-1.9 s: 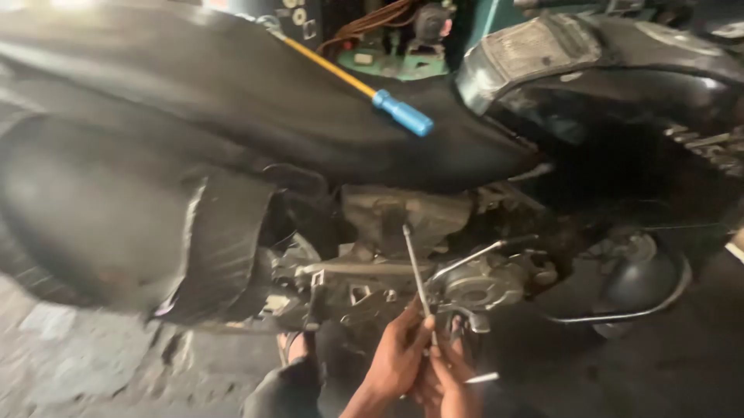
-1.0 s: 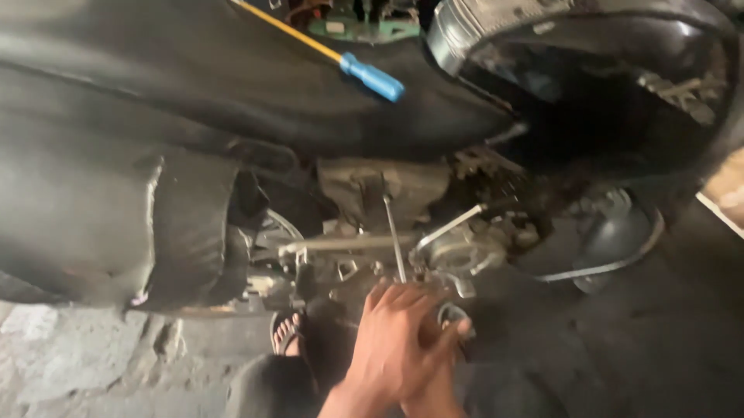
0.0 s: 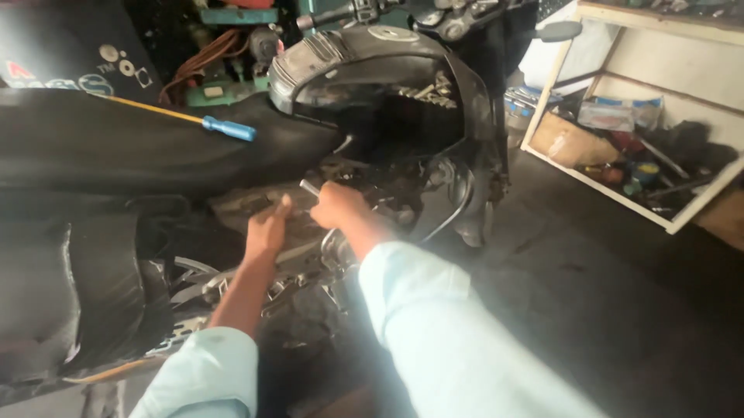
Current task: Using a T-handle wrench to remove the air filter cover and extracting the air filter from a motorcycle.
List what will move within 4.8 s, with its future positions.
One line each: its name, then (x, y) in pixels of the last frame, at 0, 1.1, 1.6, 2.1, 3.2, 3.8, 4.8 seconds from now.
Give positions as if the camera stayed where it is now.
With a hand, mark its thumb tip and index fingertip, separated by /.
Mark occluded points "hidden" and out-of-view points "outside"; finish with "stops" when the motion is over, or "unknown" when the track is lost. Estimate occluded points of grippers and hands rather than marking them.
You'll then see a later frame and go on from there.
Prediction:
metal T-handle wrench: (309, 195) (333, 288) (312, 286) (288, 284) (265, 265) (261, 258) (264, 273)
right hand: (315, 205)/(326, 200) (332, 278)/(337, 278) unknown

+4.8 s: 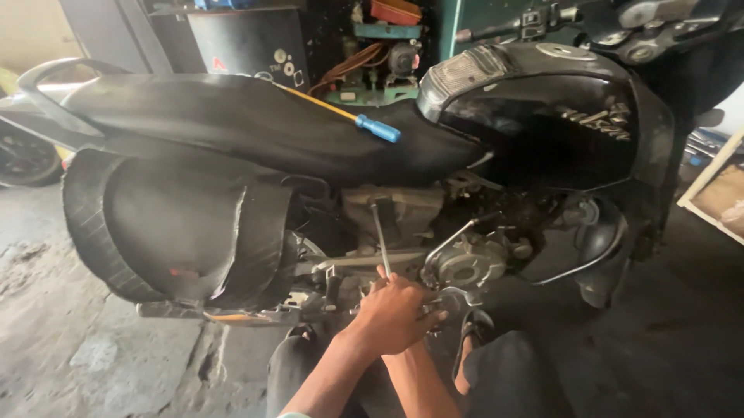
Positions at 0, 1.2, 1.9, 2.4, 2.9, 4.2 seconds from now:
metal T-handle wrench: (387, 269) (416, 275) (390, 279) (386, 275) (397, 273) (390, 273)
left hand: (444, 318)/(437, 299) (416, 326)/(388, 306) (454, 331)/(431, 323) (358, 287)/(366, 289) (385, 304)/(382, 310) (390, 251)/(392, 260)
right hand: (403, 284)/(389, 268) (248, 252)/(231, 247) (431, 309)/(417, 303) (383, 310)/(376, 284) (396, 288)/(393, 290) (396, 277)/(389, 289)

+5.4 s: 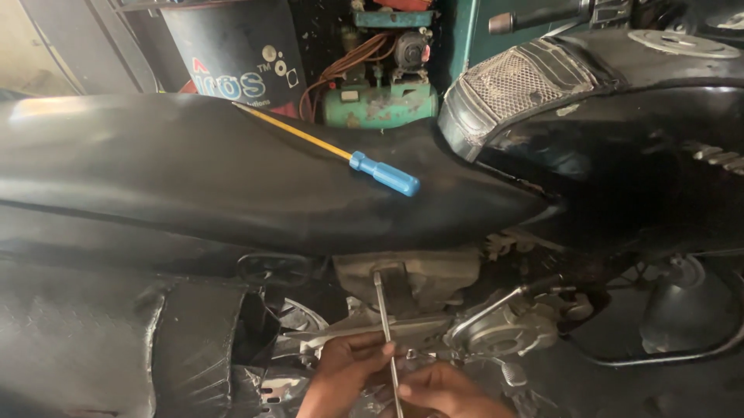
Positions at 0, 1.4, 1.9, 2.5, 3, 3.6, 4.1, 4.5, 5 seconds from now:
metal T-handle wrench: (392, 360) (391, 353) (394, 360) (404, 378) (411, 376) (416, 372) stops
left hand: (392, 348)/(395, 342) (388, 344)/(398, 338) (390, 347)/(396, 337) (405, 349)/(405, 341) (409, 347)/(415, 338) (411, 347)/(410, 325) (413, 344)/(411, 324) (415, 343)/(413, 326) (413, 344)/(417, 328)
right hand: (400, 386)/(403, 396) (404, 390)/(406, 392) (406, 396)/(394, 392) (406, 394)/(394, 396) (418, 395)/(410, 394) (422, 386)/(408, 383) (427, 377)/(410, 378) (423, 388)/(418, 384) (421, 391)/(414, 389)

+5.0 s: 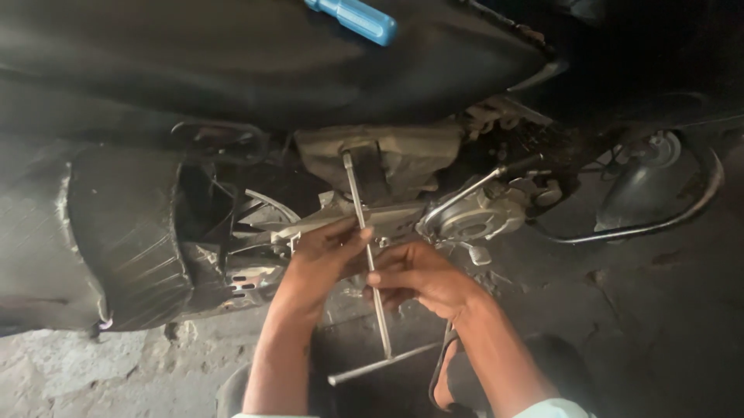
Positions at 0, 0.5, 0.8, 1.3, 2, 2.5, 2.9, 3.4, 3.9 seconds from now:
metal T-handle wrench: (371, 261) (366, 262) (362, 265) (353, 270) (353, 250) (352, 258) (348, 260) (353, 263) (363, 267)
left hand: (364, 233)/(370, 219) (368, 233)/(363, 222) (356, 232)/(353, 222) (357, 242)/(352, 230) (353, 213)/(351, 211) (339, 175)/(343, 185) (330, 147)/(335, 158) (321, 146)/(324, 158) (305, 162)/(321, 169)
right hand: (373, 279)/(366, 278) (369, 268)/(359, 276) (367, 281)/(352, 274) (364, 278)/(349, 286) (364, 258)/(352, 267) (353, 274)/(351, 270) (349, 281)/(348, 279) (358, 289)/(353, 280) (370, 290)/(366, 279)

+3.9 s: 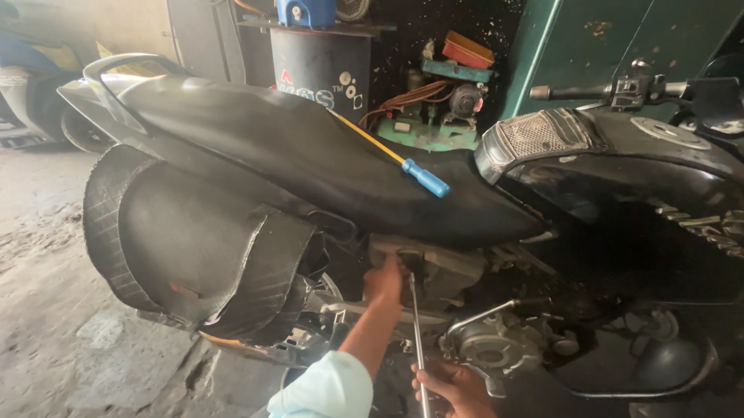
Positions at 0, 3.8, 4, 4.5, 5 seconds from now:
metal T-handle wrench: (420, 354) (438, 400) (450, 351) (447, 352) (430, 361)
left hand: (393, 259)/(401, 268) (401, 410)/outside (422, 348)/(427, 352) (459, 389)/(440, 401) (434, 393)/(427, 404)
right hand: (423, 375)/(419, 368) outside/(424, 414) (458, 339)/(443, 330) (449, 336)/(435, 328) (433, 341)/(422, 332)

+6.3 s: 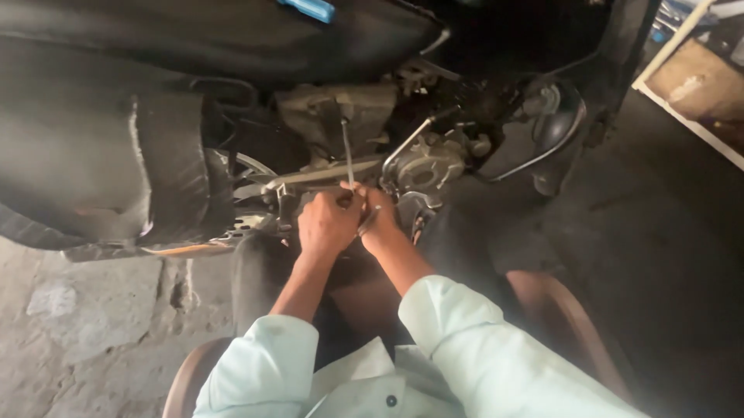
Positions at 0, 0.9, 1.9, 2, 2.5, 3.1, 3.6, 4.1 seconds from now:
metal T-handle wrench: (351, 180) (342, 172) (339, 190) (338, 190) (341, 195) (338, 183) (339, 187) (341, 196)
left hand: (364, 194)/(358, 203) (354, 172)/(338, 185) (354, 232)/(355, 239) (350, 234)/(349, 248) (355, 225)/(345, 230) (347, 178)/(351, 191) (339, 183)/(349, 193) (347, 184)/(345, 187)
right hand: (353, 184)/(351, 189) (339, 172)/(335, 182) (335, 184)/(329, 188) (335, 189)/(328, 191) (360, 221)/(343, 196) (340, 231)/(343, 182) (355, 223)/(359, 182) (345, 216)/(338, 216)

